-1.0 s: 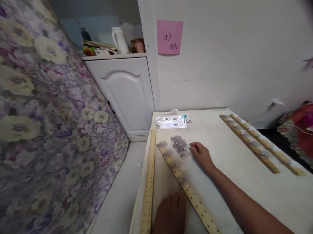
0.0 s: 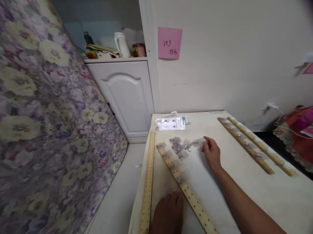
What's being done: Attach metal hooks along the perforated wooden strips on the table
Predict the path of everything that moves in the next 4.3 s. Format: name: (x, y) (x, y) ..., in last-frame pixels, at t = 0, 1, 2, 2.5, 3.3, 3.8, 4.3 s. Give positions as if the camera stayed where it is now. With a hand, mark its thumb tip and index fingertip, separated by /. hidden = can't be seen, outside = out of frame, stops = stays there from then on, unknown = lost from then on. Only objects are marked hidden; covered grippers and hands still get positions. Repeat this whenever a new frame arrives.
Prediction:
wide perforated wooden strip with hooks: (183, 185) (189, 193) (192, 197) stops
metal hook with clear pad: (202, 148) (195, 188) (196, 195) stops
left hand: (175, 212)/(182, 201) (186, 217)/(189, 220) (187, 233)/(195, 209) outside/(195, 208) outside/(195, 208) outside/(197, 208) (190, 233)/(197, 208)
right hand: (205, 142)/(204, 138) (197, 190)/(197, 185) (201, 194)/(198, 187) (201, 194)/(198, 187) (201, 192)/(198, 187) (198, 193)/(198, 189) (197, 193)/(197, 188)

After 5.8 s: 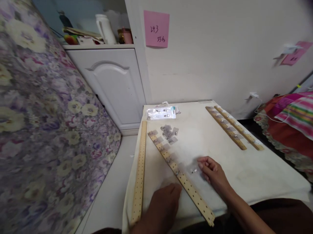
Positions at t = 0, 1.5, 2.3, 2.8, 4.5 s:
wide perforated wooden strip with hooks: (178, 174) (179, 173) (179, 173) (178, 173) (172, 167)
metal hook with clear pad: (196, 168) (191, 182) (191, 182) (190, 182) (190, 186)
left hand: (176, 197)/(180, 199) (179, 201)/(187, 188) (178, 200)/(187, 187) (178, 199)/(187, 188) (176, 196)/(181, 195)
right hand: (200, 164)/(199, 163) (194, 180)/(193, 179) (193, 182)/(193, 180) (193, 181)/(192, 178) (183, 131)/(183, 132)

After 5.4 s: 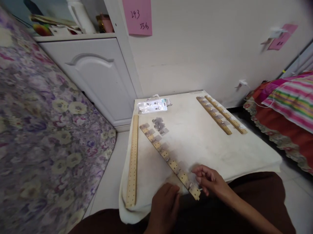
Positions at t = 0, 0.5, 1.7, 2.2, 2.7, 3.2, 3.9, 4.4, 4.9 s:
left hand: (177, 194)/(181, 192) (179, 197)/(188, 187) (181, 194)/(188, 186) (181, 193)/(188, 188) (181, 194)/(188, 188) (178, 197)/(188, 187) (177, 197)/(189, 186) (177, 199)/(189, 186) (176, 189)/(182, 184)
right hand: (196, 178)/(193, 174) (196, 178)/(194, 174) (197, 178)/(195, 175) (194, 177)/(195, 176) (194, 176)/(194, 175) (205, 185)/(207, 189) (194, 189)/(192, 197) (194, 191)/(193, 199) (197, 191)/(197, 197)

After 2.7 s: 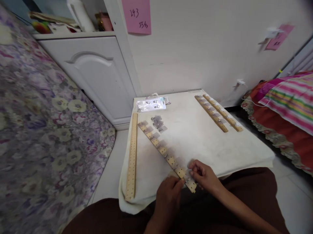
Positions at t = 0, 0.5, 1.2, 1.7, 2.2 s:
left hand: (177, 187)/(184, 182) (174, 190)/(184, 181) (174, 190)/(185, 181) (174, 192)/(185, 181) (172, 182)/(178, 178)
right hand: (190, 171)/(190, 170) (201, 178)/(202, 183) (190, 182)/(188, 191) (190, 184)/(189, 192) (193, 185)/(193, 190)

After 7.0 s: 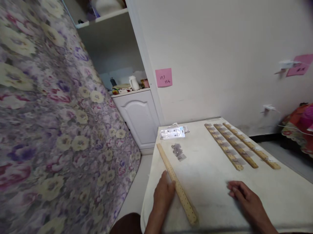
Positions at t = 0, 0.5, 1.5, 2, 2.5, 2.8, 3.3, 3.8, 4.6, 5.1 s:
pale perforated wooden strip: (174, 179) (166, 165) (178, 176) (185, 182) (184, 181) (182, 179) (181, 176) (180, 176) (176, 173) (177, 174)
metal hook with clear pad: hidden (182, 157) (182, 157) (182, 157) (182, 157) (182, 157) (182, 157) (182, 157) (167, 160) (167, 161)
left hand: (173, 182)/(166, 172) (158, 163)/(158, 157) (163, 163)/(163, 157) (163, 163)/(165, 160) (164, 163)/(165, 161) (164, 163)/(165, 161) (164, 163)/(165, 161) (164, 162)/(164, 159) (163, 160)/(163, 164) (164, 162)/(164, 166)
right hand: (233, 187)/(231, 185) (175, 188)/(176, 176) unknown

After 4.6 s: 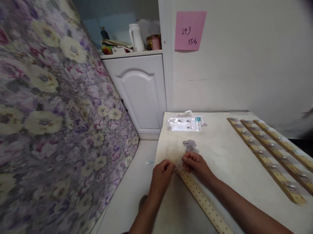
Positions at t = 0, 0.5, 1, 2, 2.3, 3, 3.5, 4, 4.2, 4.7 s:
left hand: (173, 165)/(173, 171) (173, 167)/(173, 174) (171, 168)/(173, 171) (171, 167)/(172, 170) (171, 166)/(173, 166) (172, 167)/(176, 166) (172, 167)/(176, 167) (172, 166)/(176, 167) (171, 167)/(176, 166) (166, 162)/(169, 162)
right hand: (183, 158)/(185, 162) (184, 162)/(184, 162) (184, 160)/(182, 159) (183, 160)/(181, 158) (184, 160)/(181, 158) (183, 163)/(181, 158) (182, 165)/(181, 157) (182, 166)/(181, 158) (184, 166)/(182, 158) (192, 178)/(195, 177)

